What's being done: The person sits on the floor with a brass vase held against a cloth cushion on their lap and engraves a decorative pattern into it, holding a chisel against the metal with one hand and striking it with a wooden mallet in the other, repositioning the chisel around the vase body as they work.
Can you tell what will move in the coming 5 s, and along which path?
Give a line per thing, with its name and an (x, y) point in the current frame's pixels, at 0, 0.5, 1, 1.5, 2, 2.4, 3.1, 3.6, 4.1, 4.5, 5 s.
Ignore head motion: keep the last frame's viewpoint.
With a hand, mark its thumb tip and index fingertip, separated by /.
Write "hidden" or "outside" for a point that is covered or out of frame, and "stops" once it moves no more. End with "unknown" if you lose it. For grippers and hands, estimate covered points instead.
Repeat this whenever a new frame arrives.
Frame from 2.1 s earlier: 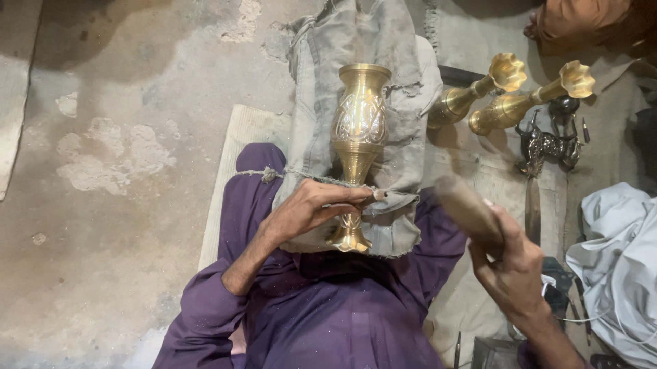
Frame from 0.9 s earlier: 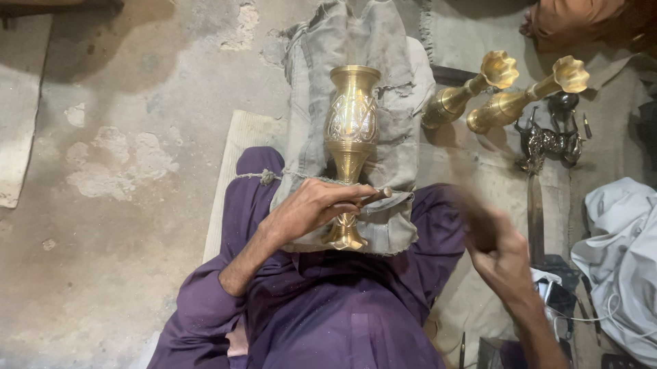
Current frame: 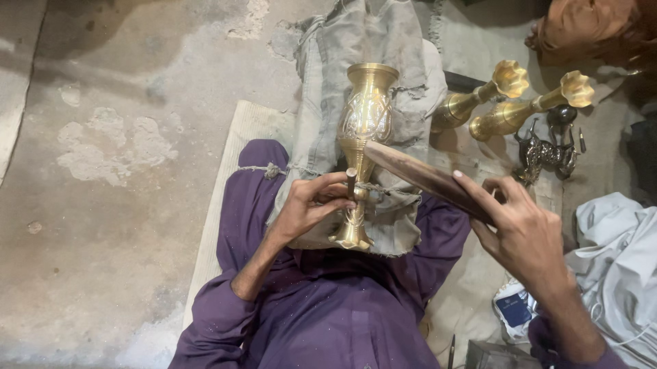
small metal chisel: (351, 186) (349, 186) (347, 187) (338, 188) (345, 184) (350, 183) (346, 183) (347, 185) stops
wooden stick mallet: (452, 189) (475, 181) (482, 184) (478, 181) (456, 201) (432, 174) (436, 170) (446, 191) (453, 190) (445, 169) (444, 173)
right hand: (469, 217)/(459, 173) (483, 189)/(451, 158) (487, 192)/(455, 163) (485, 197)/(460, 160) (389, 232)/(399, 220) (426, 214)/(444, 174) (446, 213)/(446, 160) (458, 210)/(447, 162) (459, 210)/(450, 162) (456, 213)/(449, 162) (457, 217)/(447, 168)

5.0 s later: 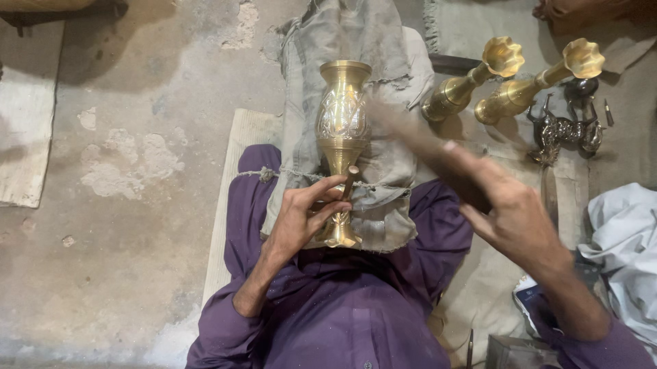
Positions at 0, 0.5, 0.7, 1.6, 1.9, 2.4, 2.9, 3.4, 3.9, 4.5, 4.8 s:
small metal chisel: (349, 182) (350, 183) (351, 184) (354, 187) (355, 188) (355, 187) (346, 180) (342, 178) (330, 181) (331, 184) (339, 187)
wooden stick mallet: (441, 162) (446, 163) (447, 158) (452, 187) (447, 176) (459, 177) (440, 181) (441, 156) (427, 157) (445, 168) (444, 165)
left hand: (345, 207)/(346, 177) (346, 209)/(348, 178) (345, 209)/(349, 178) (347, 207)/(353, 177) (348, 208)/(353, 177) (346, 207)/(354, 177) (346, 205)/(342, 171) (345, 202)/(338, 172) (336, 201)/(332, 170) (338, 204)/(331, 177) (340, 207)/(338, 178)
right hand: (460, 207)/(443, 157) (456, 210)/(446, 157) (460, 205)/(451, 153) (471, 211)/(455, 165) (466, 212)/(461, 159) (466, 211)/(468, 161) (462, 203)/(437, 158) (456, 173)/(432, 135) (451, 189)/(438, 139) (453, 178)/(423, 139) (459, 174)/(436, 132)

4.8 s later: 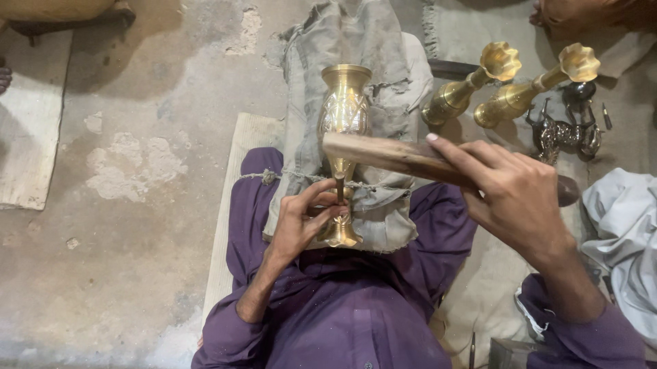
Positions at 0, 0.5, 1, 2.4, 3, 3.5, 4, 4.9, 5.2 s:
small metal chisel: (340, 190) (344, 190) (317, 182) (322, 194) (324, 202) (327, 200) (331, 198) stops
wooden stick mallet: (443, 167) (453, 177) (460, 182) (425, 182) (459, 196) (461, 196) (462, 192) (430, 170) (450, 185)
left hand: (341, 209)/(340, 180) (344, 208)/(343, 179) (328, 201)/(319, 173) (333, 207)/(318, 187) (336, 208)/(323, 188) (335, 210)/(321, 188) (335, 210)/(323, 187) (334, 207)/(325, 181) (335, 207)/(325, 181)
right hand: (459, 176)/(436, 134) (468, 188)/(442, 145) (448, 210)/(451, 179) (455, 188)/(432, 158) (463, 199)/(431, 168) (460, 197)/(435, 170) (462, 195)/(435, 168) (459, 189)/(436, 157) (460, 191)/(436, 160)

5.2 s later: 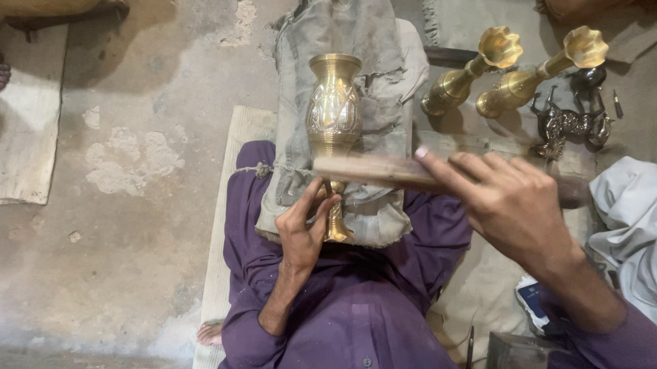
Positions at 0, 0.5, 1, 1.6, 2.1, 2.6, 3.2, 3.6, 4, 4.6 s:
small metal chisel: (327, 187) (328, 184) (311, 184) (316, 193) (318, 191) (342, 180) (341, 181) (343, 181) (343, 180) (210, 209)
wooden stick mallet: (447, 178) (448, 177) (449, 166) (453, 168) (450, 174) (440, 167) (452, 175) (453, 180) (444, 170) (439, 233)
left hand: (331, 200)/(321, 174) (332, 199)/(323, 171) (327, 197)/(308, 175) (332, 199)/(313, 180) (333, 199)/(313, 178) (341, 198)/(334, 171) (337, 198)/(335, 170) (339, 198)/(337, 171) (340, 201)/(338, 171) (231, 214)/(206, 201)
right hand: (457, 184)/(431, 152) (461, 184)/(432, 149) (467, 180)/(433, 140) (443, 174)/(405, 146) (440, 181)/(404, 147) (460, 186)/(434, 143) (480, 187)/(448, 146) (471, 193)/(439, 154) (459, 190)/(439, 149) (422, 244)/(443, 217)

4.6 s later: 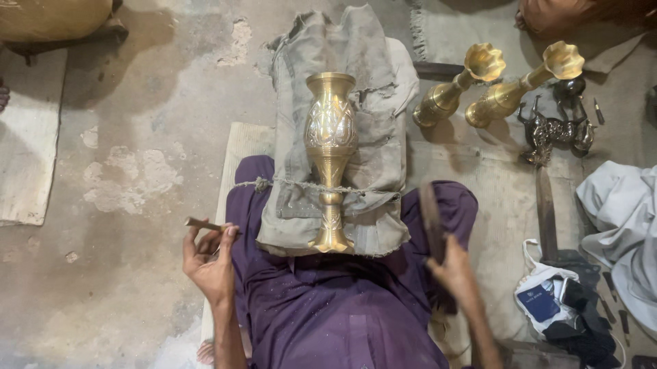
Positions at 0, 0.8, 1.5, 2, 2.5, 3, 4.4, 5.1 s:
small metal chisel: (208, 225) (291, 196) (294, 177) (345, 179) (348, 183) (350, 186) (356, 188) (354, 190)
wooden stick mallet: (436, 241) hidden hidden (400, 273) (434, 227) (442, 184) (427, 201) (421, 207)
left hand: (230, 230)/(205, 217) (308, 207)/(290, 186) (313, 187)/(292, 165) (340, 205)/(343, 174) (341, 203)/(346, 174) (341, 204)/(348, 175) (344, 206)/(359, 182) (341, 206)/(354, 181)
right hand: (420, 253)/(439, 225) (356, 239)/(356, 226) (345, 247)/(347, 237) (398, 257)/(414, 240) (425, 244)/(440, 230) (427, 216)/(447, 181) (429, 225)/(435, 188) (436, 233)/(434, 197)

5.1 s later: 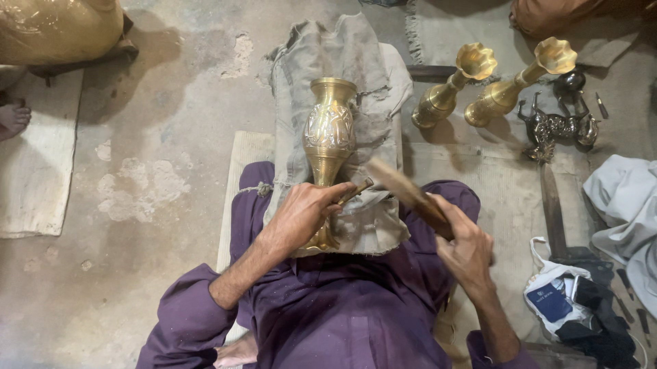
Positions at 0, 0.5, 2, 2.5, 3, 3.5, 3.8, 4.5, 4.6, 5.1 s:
small metal chisel: (355, 192) (354, 193) (357, 200) (357, 202) (356, 203) (353, 206) stops
wooden stick mallet: (424, 207) (425, 207) (439, 212) (444, 210) (448, 205) (448, 206) (450, 201) (449, 194) (447, 200) (456, 200)
left hand: (343, 208)/(354, 182) (342, 210)/(352, 184) (340, 219)/(352, 192) (340, 222)/(355, 194) (341, 223)/(356, 193) (343, 225)/(353, 197) (342, 226)/(351, 198) stops
right hand: (441, 233)/(436, 197) (440, 234)/(439, 197) (461, 231)/(451, 198) (467, 226)/(453, 196) (470, 218)/(460, 191) (480, 223)/(455, 188) (480, 214)/(452, 181) (474, 218)/(460, 178) (487, 214)/(459, 182) (485, 207)/(458, 181)

